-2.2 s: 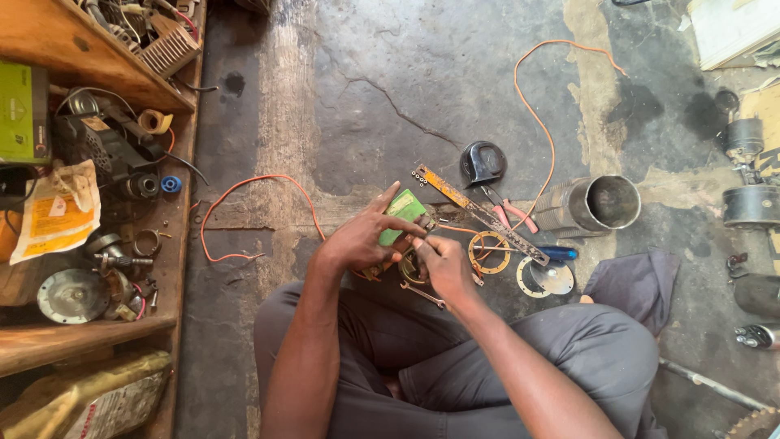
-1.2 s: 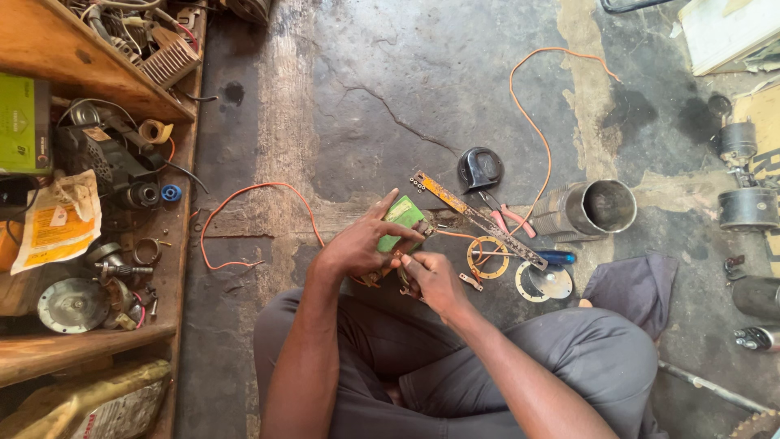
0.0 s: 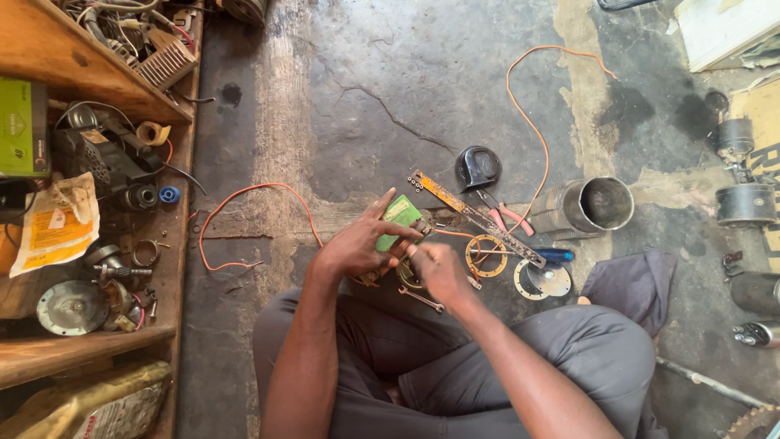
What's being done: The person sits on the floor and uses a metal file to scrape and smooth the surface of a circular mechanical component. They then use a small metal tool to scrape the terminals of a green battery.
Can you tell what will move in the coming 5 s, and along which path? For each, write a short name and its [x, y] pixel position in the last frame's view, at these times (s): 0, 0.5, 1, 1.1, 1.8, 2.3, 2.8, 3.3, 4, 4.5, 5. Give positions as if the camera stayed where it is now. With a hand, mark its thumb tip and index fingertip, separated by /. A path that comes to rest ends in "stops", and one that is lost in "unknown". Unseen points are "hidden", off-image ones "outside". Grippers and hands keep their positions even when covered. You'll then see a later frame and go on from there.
small metal file: [406, 245] [402, 259] [405, 244] [400, 258] [405, 245] [406, 244] [410, 252] [403, 261] [412, 245] [405, 263] [444, 248]
left hand: [393, 270]/[419, 236] [396, 271]/[419, 236] [394, 270]/[418, 237] [397, 268]/[419, 236] [395, 271]/[419, 238] [393, 271]/[419, 237] [391, 274]/[420, 237] [398, 272]/[423, 235] [394, 271]/[422, 235] [396, 273]/[422, 236] [423, 247]/[427, 225]
right hand: [408, 251]/[408, 268] [405, 254]/[404, 272] [406, 249]/[404, 268] [405, 252]/[402, 269] [409, 250]/[412, 261] [407, 252]/[405, 271] [406, 254]/[402, 271] [409, 257]/[407, 274] [411, 250]/[411, 269] [409, 262]/[403, 278] [441, 250]/[440, 268]

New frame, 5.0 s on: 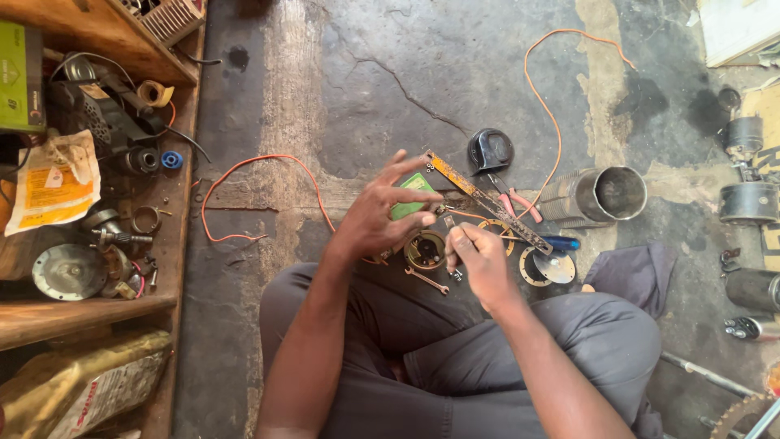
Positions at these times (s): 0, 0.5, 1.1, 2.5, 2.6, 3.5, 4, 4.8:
small metal file: [452, 228] [462, 265] [460, 265] [410, 241] [411, 238] [412, 229] [418, 230] [411, 234]
small silver contact strip with holes: [440, 211] [459, 235] [454, 229] hidden hidden hidden hidden hidden
left hand: [431, 227]/[436, 204] [454, 248]/[459, 228] [449, 235]/[455, 223] [396, 243]/[426, 221] [400, 243]/[426, 222] [402, 242]/[425, 220] stops
right hand: [450, 230]/[446, 248] [478, 238]/[473, 218] [468, 236]/[471, 216] [411, 242]/[408, 247] [414, 238]/[414, 249] [411, 235]/[413, 250] [417, 233]/[417, 250] [413, 232]/[409, 245]

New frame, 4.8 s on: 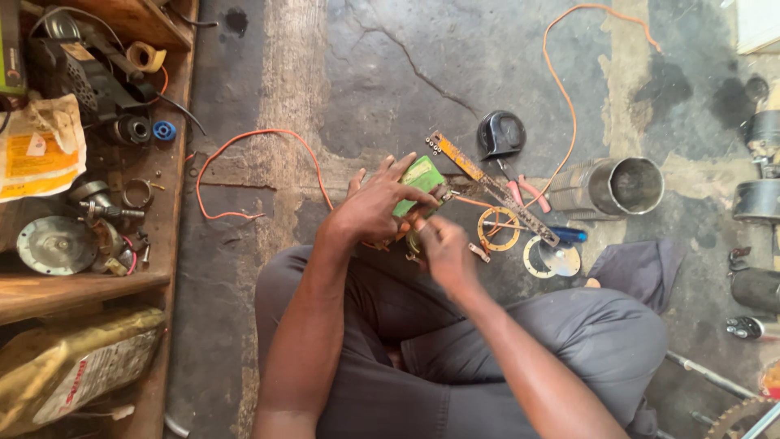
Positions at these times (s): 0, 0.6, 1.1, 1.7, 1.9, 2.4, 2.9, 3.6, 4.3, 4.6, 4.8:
small metal file: [418, 221] [428, 215] [424, 221] [417, 226] [429, 216] [431, 212] [427, 214] [430, 214] [454, 252] stops
left hand: [413, 228]/[435, 207] [414, 225]/[435, 206] [420, 226]/[436, 209] [413, 228]/[436, 207] [414, 229]/[435, 206] [409, 231]/[436, 206] [411, 230]/[435, 207] [410, 231]/[436, 205] [430, 223]/[445, 205] stops
right hand: [420, 219]/[415, 232] [427, 219]/[431, 238] [425, 220]/[425, 243] [424, 222]/[425, 230] [429, 217]/[432, 234] [425, 218]/[423, 229] [423, 221]/[423, 232] [426, 218]/[424, 232] [449, 214]/[442, 236] [449, 222]/[445, 241] [451, 219]/[442, 246]

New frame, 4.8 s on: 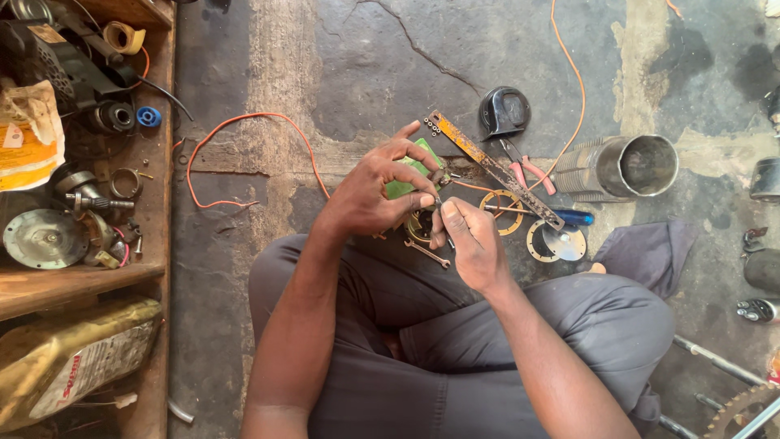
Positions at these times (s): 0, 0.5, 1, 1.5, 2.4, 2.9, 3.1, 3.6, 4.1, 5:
small metal file: [450, 239] [456, 242] [455, 244] [452, 242] [459, 226] [458, 226] [460, 223] [451, 237] [451, 236] [446, 205]
left hand: [429, 204]/[432, 196] [426, 206]/[432, 200] [425, 204]/[428, 199] [423, 197]/[423, 194] [424, 194]/[421, 191] [425, 194]/[422, 191] [425, 194]/[423, 190] [423, 197]/[424, 194] [425, 198]/[425, 193] [421, 185]/[416, 185]
right hand: [447, 206]/[439, 233] [453, 202]/[443, 233] [451, 202]/[434, 231] [453, 198]/[435, 225] [432, 214]/[436, 225] [430, 218]/[435, 226] [439, 216]/[429, 217] [442, 214]/[430, 219] [446, 216]/[431, 219] [441, 200]/[443, 189]

